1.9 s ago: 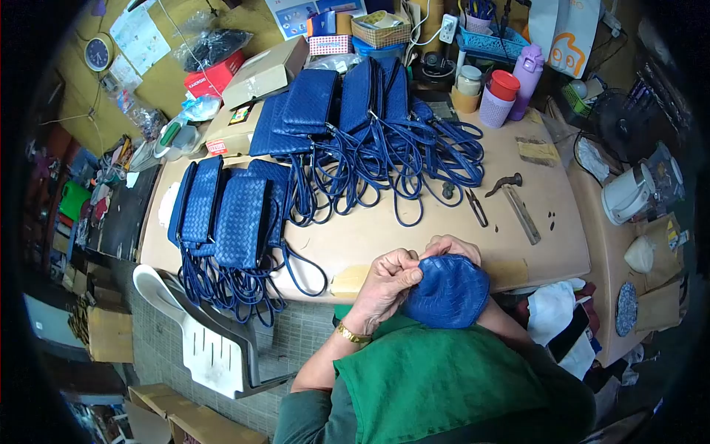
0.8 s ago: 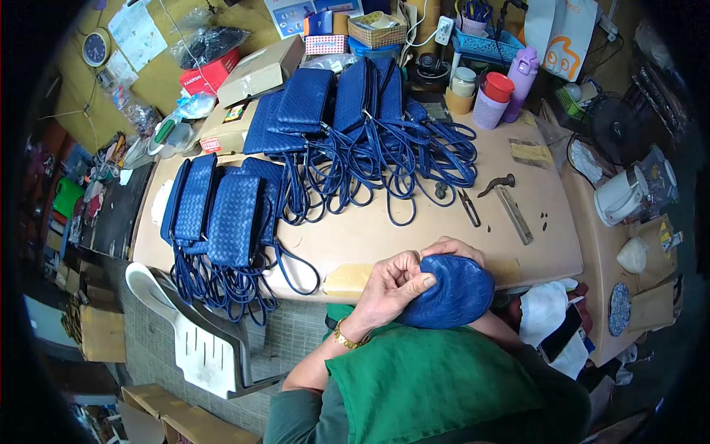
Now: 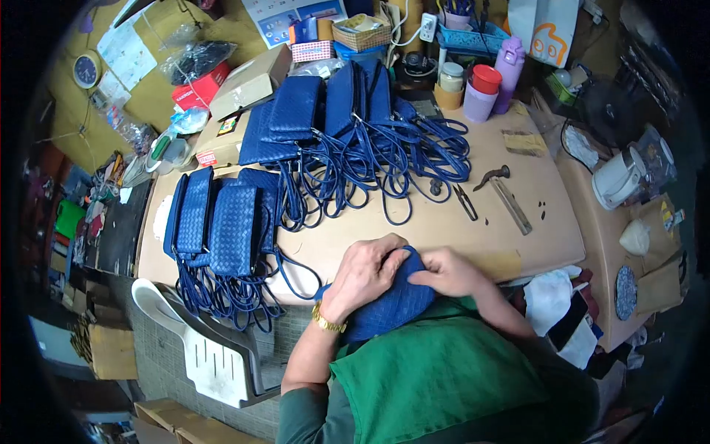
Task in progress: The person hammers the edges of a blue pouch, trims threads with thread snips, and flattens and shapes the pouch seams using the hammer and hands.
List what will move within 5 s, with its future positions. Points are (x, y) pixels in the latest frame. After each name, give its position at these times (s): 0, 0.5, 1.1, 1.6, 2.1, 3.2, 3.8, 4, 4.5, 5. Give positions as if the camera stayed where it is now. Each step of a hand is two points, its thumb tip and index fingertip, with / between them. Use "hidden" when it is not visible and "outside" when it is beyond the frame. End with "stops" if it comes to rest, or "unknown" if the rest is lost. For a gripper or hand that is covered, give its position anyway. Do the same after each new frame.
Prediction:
blue woven zip pouch with wrist strap: (390, 300) (380, 267) (380, 267) (391, 263) (387, 252) (403, 245) (407, 250) (405, 249) (407, 254) (403, 242)
hammer with wooden handle: (506, 196) (506, 196) (455, 225) (468, 224) (508, 200) stops
left hand: (398, 251)/(397, 244) (416, 283)/(423, 252) (431, 282)/(426, 250) (394, 277)/(389, 252) (356, 285)/(360, 270) (398, 291)/(399, 264) (404, 289)/(402, 267) (426, 285)/(429, 254) (396, 275)/(379, 242) (357, 290)/(385, 269)
right hand: (410, 277)/(408, 282) (505, 195)/(516, 187) (454, 237)/(462, 225) (470, 235)/(475, 218) (432, 289)/(439, 274) (418, 279)/(425, 272) (449, 258)/(454, 253) (443, 264)/(448, 258) (449, 243)/(460, 236) (446, 236)/(443, 238)

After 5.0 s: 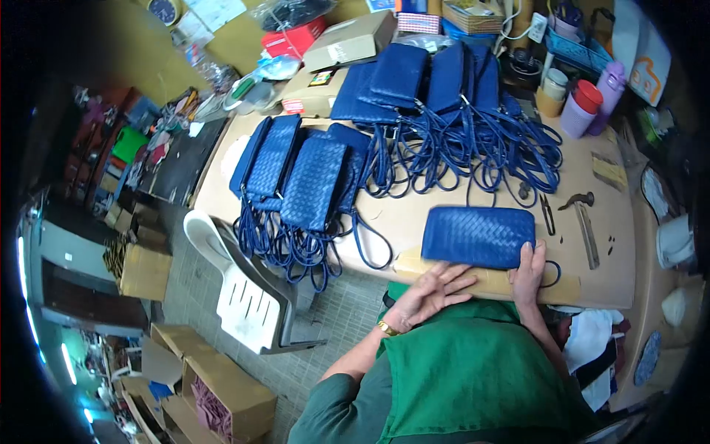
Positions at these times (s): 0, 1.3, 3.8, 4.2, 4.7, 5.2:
blue woven zip pouch with wrist strap: (478, 236) (460, 259) (335, 168) stops
hammer with wooden handle: (585, 225) (565, 235) (580, 222) stops
left hand: (433, 273)/(463, 259) (445, 283)/(467, 249) outside outside outside outside
right hand: (525, 243)/(521, 243) (564, 235)/(570, 222) unknown

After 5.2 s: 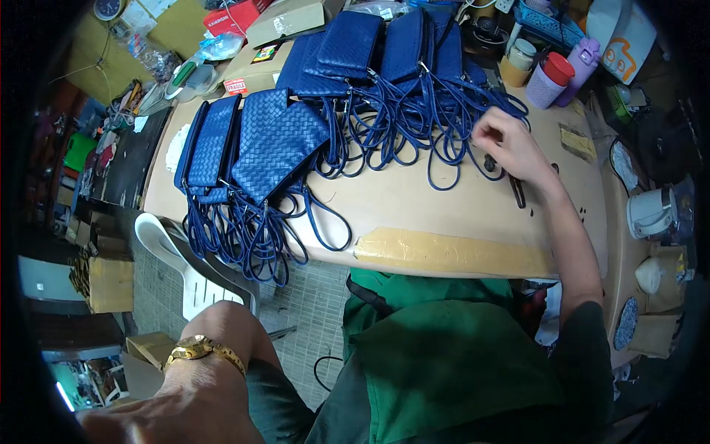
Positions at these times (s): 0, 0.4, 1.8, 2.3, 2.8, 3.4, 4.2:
blue woven zip pouch with wrist strap: (349, 41) (349, 41) (424, 194) (424, 194) (424, 194) (424, 196) (413, 251)
black thread snips: (517, 190) hidden hidden hidden (487, 215) (475, 241) (474, 210)
right hand: (479, 141)/(483, 138) (363, 72)/(375, 67) unknown

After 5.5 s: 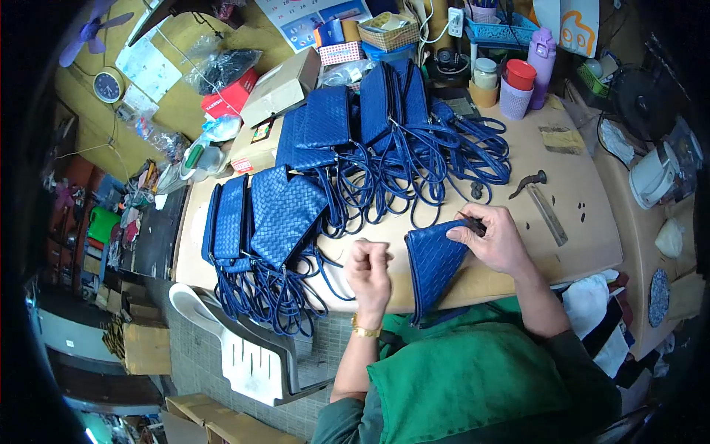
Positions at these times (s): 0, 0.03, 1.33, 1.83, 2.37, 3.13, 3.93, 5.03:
blue woven zip pouch with wrist strap: (434, 264) (434, 264) (430, 283) (436, 294) (435, 290) (435, 290) (437, 298) (437, 300)
black thread snips: (474, 225) (474, 225) (441, 234) (416, 260) (450, 213) (434, 233) (420, 249) (421, 251)
left hand: (379, 246)/(382, 257) (371, 247)/(377, 260) (402, 259)/(407, 263) (403, 259)/(410, 254) (405, 253)/(413, 255) (403, 250)/(402, 251) stops
right hand: (445, 236)/(459, 228) (446, 235)/(460, 228) (427, 252)/(422, 250) (426, 255)/(426, 253) (437, 226)/(441, 232) (430, 250)/(434, 223) (429, 259)/(433, 248) (425, 261)/(429, 246)

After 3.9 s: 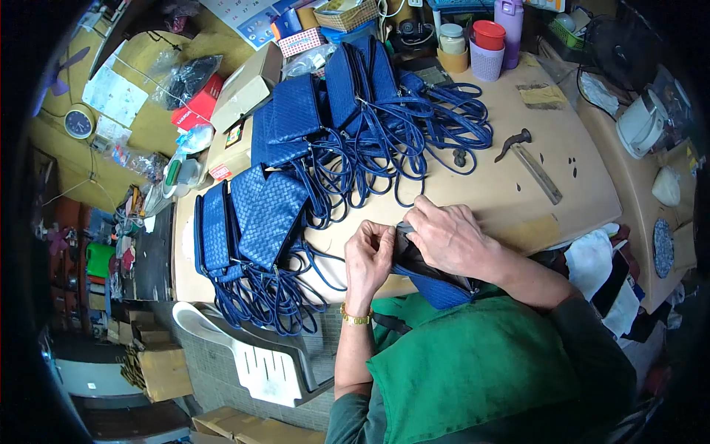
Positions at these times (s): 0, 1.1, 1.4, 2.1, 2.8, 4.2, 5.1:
blue woven zip pouch with wrist strap: (435, 275) (437, 276) (439, 278) (424, 258) (426, 272) (425, 271) (430, 238)
black thread snips: (407, 228) (408, 230) (404, 231) (423, 207) (479, 192) (444, 210) (454, 178)
left hand: (391, 228)/(387, 236) (390, 227)/(388, 230) (391, 227)/(389, 228) (339, 239)/(335, 234) (388, 253)/(381, 241) (436, 253)/(415, 215) (389, 250)/(380, 211)
right hand: (417, 236)/(420, 225) (414, 239)/(416, 223) (416, 236)/(416, 223) (413, 218)/(420, 208) (457, 198)/(458, 188) (431, 211)/(438, 224) (426, 191)/(447, 185)

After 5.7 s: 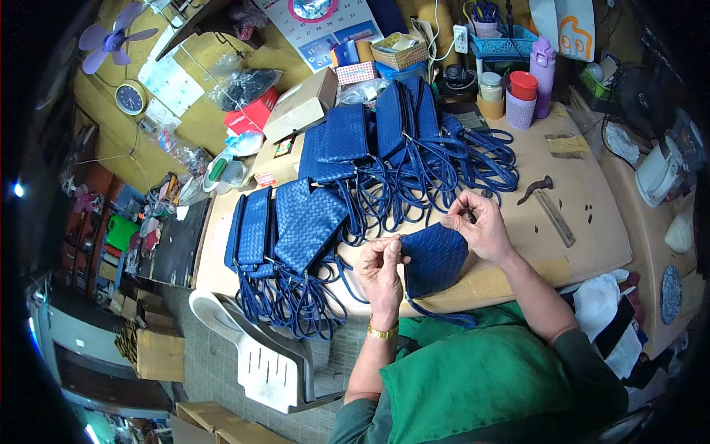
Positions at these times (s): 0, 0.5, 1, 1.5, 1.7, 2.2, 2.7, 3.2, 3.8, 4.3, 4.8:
blue woven zip pouch with wrist strap: (434, 260) (432, 235) (423, 233) (418, 257) (413, 276) (420, 278) (428, 279) (435, 277) (439, 292) (434, 290) (434, 287)
black thread snips: (469, 213) (433, 235) (419, 240) (448, 230) (450, 223) (449, 231) (446, 241) (460, 233) (478, 253) (474, 264) (490, 254)
left hand: (393, 242)/(395, 242) (391, 239)/(400, 243) (399, 245)/(402, 246) (388, 247)/(397, 251) (367, 244)/(362, 237) (419, 246)/(416, 245) (422, 242)/(424, 247) (429, 245)/(428, 252) (446, 258)/(445, 266) (446, 265)/(446, 272) (467, 267)/(462, 263)
right hand: (439, 219)/(454, 219) (437, 245)/(436, 223) (427, 253)/(424, 232) (429, 247)/(435, 232) (432, 232)/(438, 236) (430, 242)/(435, 241) (445, 250)/(450, 234) (448, 240)/(452, 227) (474, 262)/(476, 245) (473, 272)/(477, 258) (486, 258)/(491, 247)

